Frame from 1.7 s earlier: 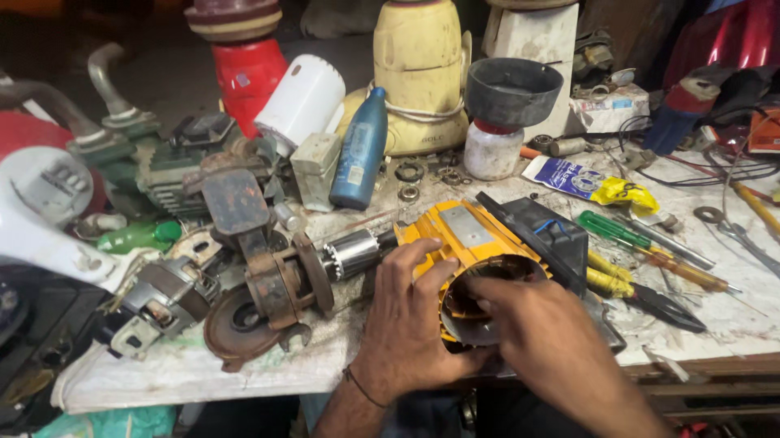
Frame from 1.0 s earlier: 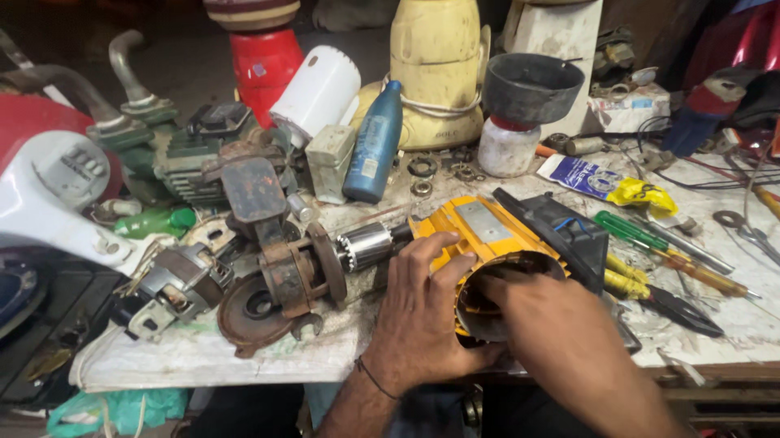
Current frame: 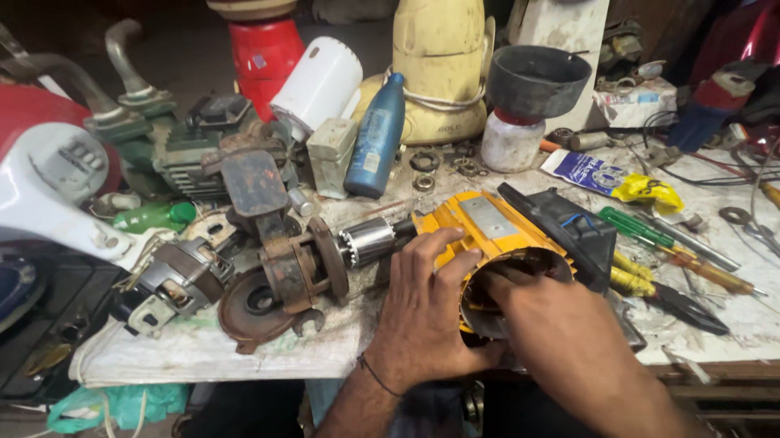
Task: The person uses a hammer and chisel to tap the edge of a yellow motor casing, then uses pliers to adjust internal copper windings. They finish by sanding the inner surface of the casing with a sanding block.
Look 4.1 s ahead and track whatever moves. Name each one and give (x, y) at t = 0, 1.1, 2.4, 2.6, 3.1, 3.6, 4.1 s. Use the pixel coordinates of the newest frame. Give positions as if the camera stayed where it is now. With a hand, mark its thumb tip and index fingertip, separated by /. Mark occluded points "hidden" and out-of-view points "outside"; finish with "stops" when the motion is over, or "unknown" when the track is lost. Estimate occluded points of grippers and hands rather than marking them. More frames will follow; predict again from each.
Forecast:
right hand: (527, 318)/(506, 291) (518, 301)/(501, 285) (520, 315)/(496, 286) (515, 313)/(495, 288) (517, 319)/(496, 290) stops

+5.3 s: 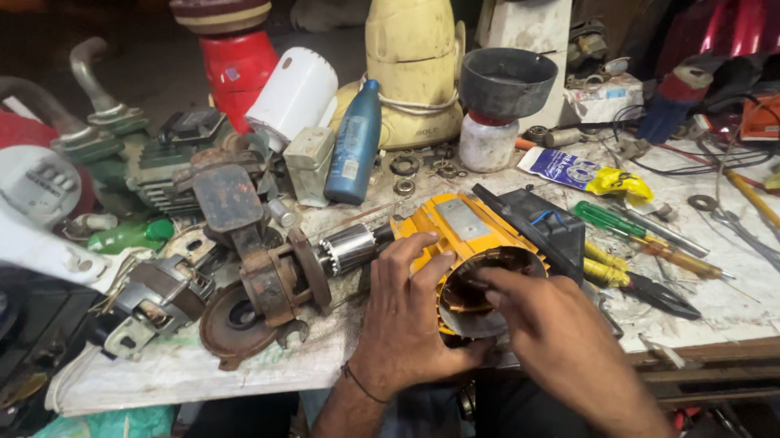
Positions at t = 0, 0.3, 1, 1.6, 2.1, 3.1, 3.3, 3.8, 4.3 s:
right hand: (496, 308)/(479, 268) (492, 304)/(478, 279) (495, 304)/(479, 277) (503, 307)/(483, 281) (497, 312)/(479, 285) (509, 319)/(488, 286) (500, 314)/(487, 288) (510, 311)/(487, 280) (513, 313)/(496, 296)

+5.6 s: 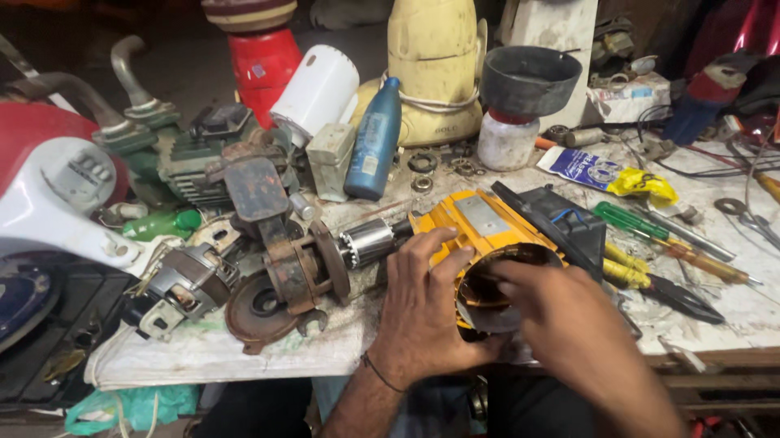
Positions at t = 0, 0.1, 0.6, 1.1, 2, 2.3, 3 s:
small dark sanding piece: (491, 276) (489, 275) (491, 276) (486, 279) (491, 285) (496, 278) (692, 211)
right hand: (507, 291)/(495, 278) (508, 292)/(495, 271) (493, 288)/(490, 267) (503, 296)/(493, 270) (524, 309)/(503, 287) (537, 310)/(499, 275) (729, 231)/(703, 191)

